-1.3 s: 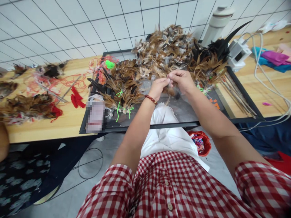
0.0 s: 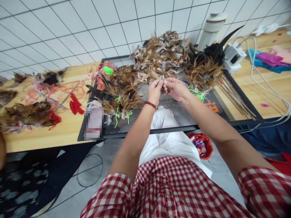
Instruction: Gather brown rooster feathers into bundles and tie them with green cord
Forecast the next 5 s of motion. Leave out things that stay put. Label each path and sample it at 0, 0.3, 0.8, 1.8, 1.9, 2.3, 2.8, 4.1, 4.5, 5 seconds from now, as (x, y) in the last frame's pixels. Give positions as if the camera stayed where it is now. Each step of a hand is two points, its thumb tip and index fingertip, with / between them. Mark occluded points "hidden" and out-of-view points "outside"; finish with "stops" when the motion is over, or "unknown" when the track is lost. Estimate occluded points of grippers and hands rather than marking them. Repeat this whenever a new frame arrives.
small bunch of brown feathers: (162, 87) (163, 87) (164, 87) (152, 85) (153, 86) (158, 86) (160, 88) (157, 88) (157, 90) (155, 84)
left hand: (165, 76)/(164, 82) (164, 76)/(164, 83) (165, 78)/(164, 86) (147, 78)/(149, 80) (148, 77)/(150, 80) (158, 80)/(158, 81) (161, 76)/(160, 82) (156, 73)/(157, 81) (155, 74)/(157, 82) (151, 73)/(155, 79)
right hand: (160, 82)/(165, 82) (161, 81)/(166, 82) (163, 75)/(163, 78) (163, 86)/(165, 86) (164, 85)/(165, 86) (160, 85)/(164, 89) (158, 85)/(163, 87) (163, 91)/(160, 92) (161, 92)/(159, 93) (163, 79)/(166, 86)

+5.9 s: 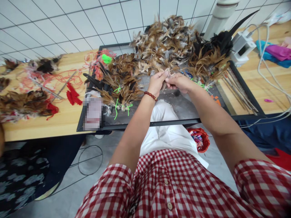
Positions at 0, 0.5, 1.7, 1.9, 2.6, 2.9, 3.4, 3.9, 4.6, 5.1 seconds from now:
right hand: (162, 79)/(168, 87) (162, 82)/(170, 80) (164, 76)/(163, 74) (163, 75)/(164, 68) (163, 71)/(168, 75) (165, 69)/(168, 72) (171, 65)/(168, 68) (170, 67)/(168, 71) (169, 68)/(163, 66) (170, 69)/(165, 68)

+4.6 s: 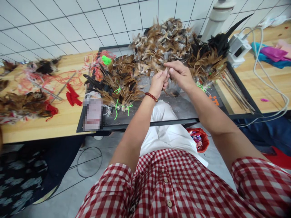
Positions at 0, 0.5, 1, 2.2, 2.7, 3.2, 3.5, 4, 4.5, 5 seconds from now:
left hand: (168, 62)/(168, 76) (170, 65)/(169, 75) (166, 70)/(164, 74) (174, 73)/(170, 76) (168, 68)/(167, 71) (166, 70)/(166, 70) (166, 68)/(166, 71) (169, 67)/(169, 73) (172, 69)/(169, 78) (168, 69)/(167, 68)

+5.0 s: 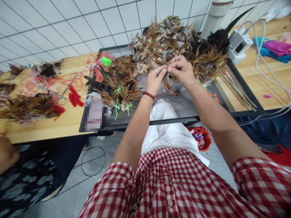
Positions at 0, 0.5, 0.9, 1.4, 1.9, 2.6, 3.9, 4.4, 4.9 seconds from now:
small bunch of brown feathers: (166, 81) (164, 82) (156, 80) (164, 78) (162, 79) (167, 81) (162, 80) (164, 81) (162, 75)
left hand: (166, 68)/(165, 67) (167, 67)/(163, 76) (154, 62)/(156, 71) (163, 64)/(166, 70) (163, 66)/(163, 76) (171, 66)/(168, 76) (160, 66)/(161, 72) (164, 68)/(165, 73) unknown
right hand: (165, 69)/(167, 69) (163, 70)/(163, 71) (161, 82)/(165, 82) (162, 68)/(167, 69) (159, 70)/(164, 69) (163, 69)/(166, 72) (162, 72)/(166, 75) (163, 75)/(165, 78) (162, 70)/(165, 68)

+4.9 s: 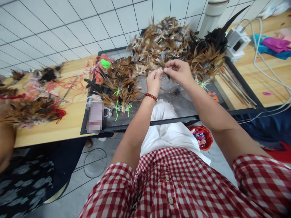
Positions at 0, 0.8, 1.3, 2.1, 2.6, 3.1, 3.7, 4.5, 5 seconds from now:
small bunch of brown feathers: (161, 76) (166, 83) (156, 81) (155, 79) (156, 79) (155, 80) (157, 80) (159, 81) (161, 79)
right hand: (161, 70)/(163, 69) (161, 67)/(166, 72) (174, 77)/(171, 77) (165, 79)/(165, 78) (165, 64)/(166, 70) (178, 67)/(183, 68) (200, 81)/(198, 82) (166, 67)/(173, 73) (164, 74)/(166, 74)

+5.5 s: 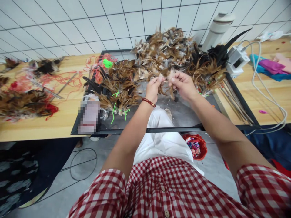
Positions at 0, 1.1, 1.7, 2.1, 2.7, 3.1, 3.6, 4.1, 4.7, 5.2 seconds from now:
small bunch of brown feathers: (161, 87) (162, 88) (160, 92) (170, 85) (168, 92) (167, 95) (158, 89) (162, 90) stops
left hand: (164, 74)/(163, 78) (157, 73)/(161, 73) (165, 80)/(163, 83) (171, 78)/(171, 83) (169, 79)/(169, 83) (176, 85)/(171, 90) (160, 80)/(161, 81) (166, 81)/(167, 83) (165, 79)/(165, 83) (165, 81)/(166, 85)
right hand: (170, 77)/(172, 79) (162, 87)/(165, 87) (170, 76)/(168, 81) (174, 73)/(177, 78) (170, 79)/(176, 81) (167, 84)/(171, 85) (174, 86)/(175, 85) (174, 84)/(170, 84) (169, 81)/(170, 81) (170, 83)/(170, 85)

